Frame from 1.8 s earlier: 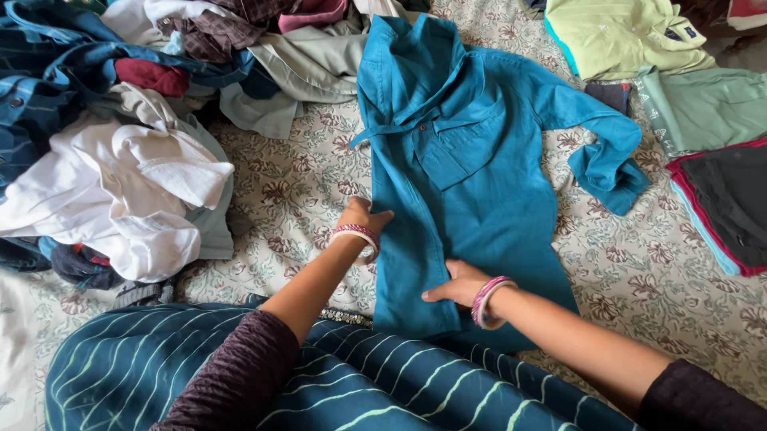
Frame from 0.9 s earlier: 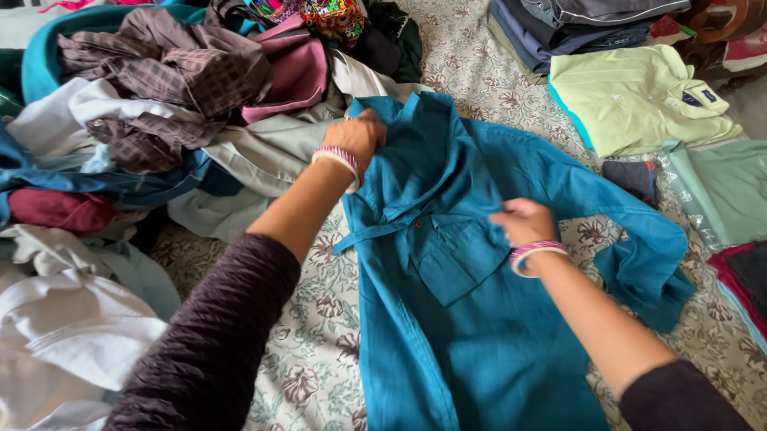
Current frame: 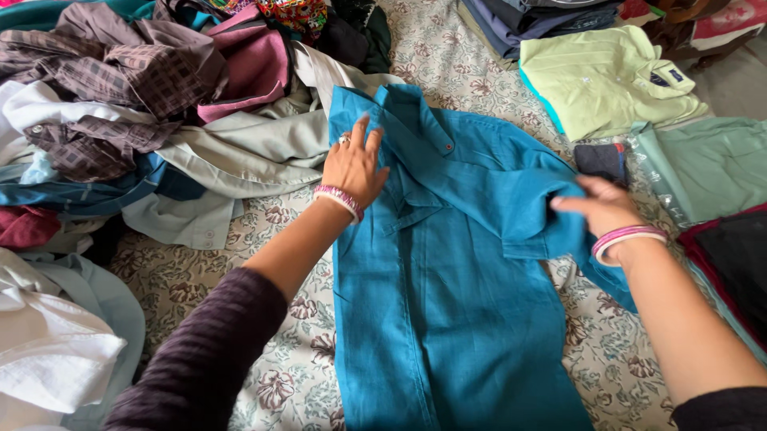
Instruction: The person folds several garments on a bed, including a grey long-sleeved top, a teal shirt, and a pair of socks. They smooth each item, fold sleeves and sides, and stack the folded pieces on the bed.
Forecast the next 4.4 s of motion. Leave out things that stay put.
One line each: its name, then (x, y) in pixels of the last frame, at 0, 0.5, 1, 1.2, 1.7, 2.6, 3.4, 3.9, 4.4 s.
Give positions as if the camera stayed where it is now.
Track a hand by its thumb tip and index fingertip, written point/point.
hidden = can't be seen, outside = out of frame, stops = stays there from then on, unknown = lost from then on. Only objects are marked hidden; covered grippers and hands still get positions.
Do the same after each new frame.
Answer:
teal shirt: (446, 263) (452, 283) (446, 275) (444, 272) (449, 276) (448, 291) (438, 296) (435, 288) (439, 280)
left hand: (387, 173)/(379, 129) (431, 167)/(421, 188) (366, 169)/(354, 171) (359, 182)/(337, 181) (401, 244)/(388, 204) (351, 236)/(344, 230) (382, 329)/(342, 318) (386, 313)/(369, 281) (374, 261)/(339, 228)
right hand: (561, 205)/(568, 183) (506, 293)/(494, 269) (408, 425)/(364, 356) outside/(376, 377) (443, 358)/(461, 347) (454, 371)/(440, 362) (448, 414)/(444, 411) outside outside

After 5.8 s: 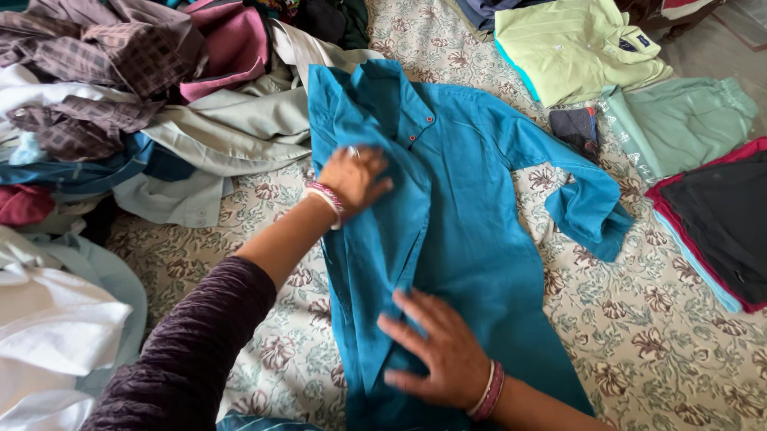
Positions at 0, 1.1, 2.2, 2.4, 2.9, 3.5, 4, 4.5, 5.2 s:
teal shirt: (425, 239) (431, 230) (431, 233) (435, 234) (438, 247) (425, 252) (404, 253) (406, 235) (413, 251)
left hand: (391, 187)/(385, 159) (394, 280)/(390, 226) (414, 244)/(401, 193) (436, 208)/(412, 189) (444, 124)/(439, 126) (369, 62)/(377, 72) (318, 74)/(329, 82) (346, 128)/(346, 143) (423, 205)/(432, 214)
right hand: (391, 373)/(388, 313) (432, 414)/(428, 389) (584, 234)/(598, 218) (603, 198)/(606, 186) (486, 246)/(497, 212) (486, 331)/(508, 309) (407, 385)/(412, 350) (481, 357)/(493, 346) (450, 295)/(437, 281)

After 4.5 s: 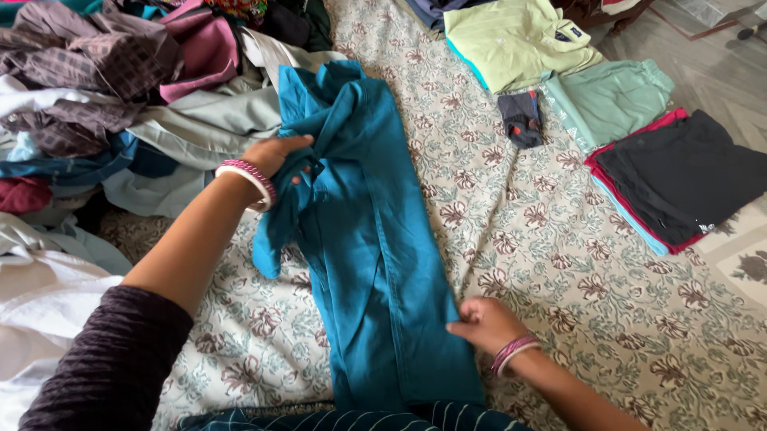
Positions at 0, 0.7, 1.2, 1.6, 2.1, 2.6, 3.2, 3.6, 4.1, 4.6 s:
teal shirt: (372, 225) (378, 237) (371, 225) (369, 224) (373, 228) (374, 226) (365, 216) (363, 204) (364, 211) (375, 236)
left hand: (309, 136)/(310, 149) (382, 196)/(392, 204) (387, 245)/(344, 242) (347, 200)/(350, 221) (338, 171)/(362, 178) (332, 180)/(320, 192) (347, 145)/(335, 125) (367, 106)/(361, 97) (363, 149)/(375, 118) (327, 379)/(371, 322)
right hand: (449, 327)/(460, 318) (413, 270)/(403, 262) (374, 307)/(363, 278) (384, 261)/(380, 244) (422, 286)/(405, 253) (404, 291)/(404, 280) (408, 280)/(420, 282) (410, 258)/(413, 264) (403, 265)/(411, 269) (467, 339)/(417, 321)

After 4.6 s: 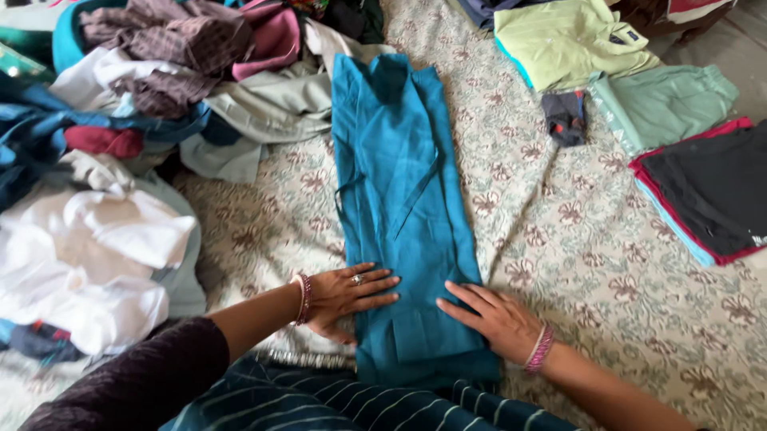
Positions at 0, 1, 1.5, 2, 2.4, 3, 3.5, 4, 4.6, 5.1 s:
teal shirt: (407, 213) (417, 213) (417, 251) (419, 202) (415, 207) (401, 196) (402, 203) (404, 205) (405, 193) (393, 158)
left hand: (349, 342)/(395, 294) (390, 293)/(411, 294) (393, 321)/(406, 320) (351, 129)/(359, 138) (364, 134)/(350, 145) (345, 155)/(324, 132) (459, 211)/(453, 178) (454, 184)/(446, 151) (348, 296)/(377, 244) (348, 205)/(352, 199)
right hand: (487, 322)/(440, 297) (519, 305)/(515, 300) (501, 298)/(515, 285) (437, 112)/(441, 120) (433, 132)/(460, 108) (455, 158)/(474, 175) (461, 256)/(456, 249) (463, 265)/(466, 260) (422, 289)/(408, 242) (433, 212)/(419, 200)

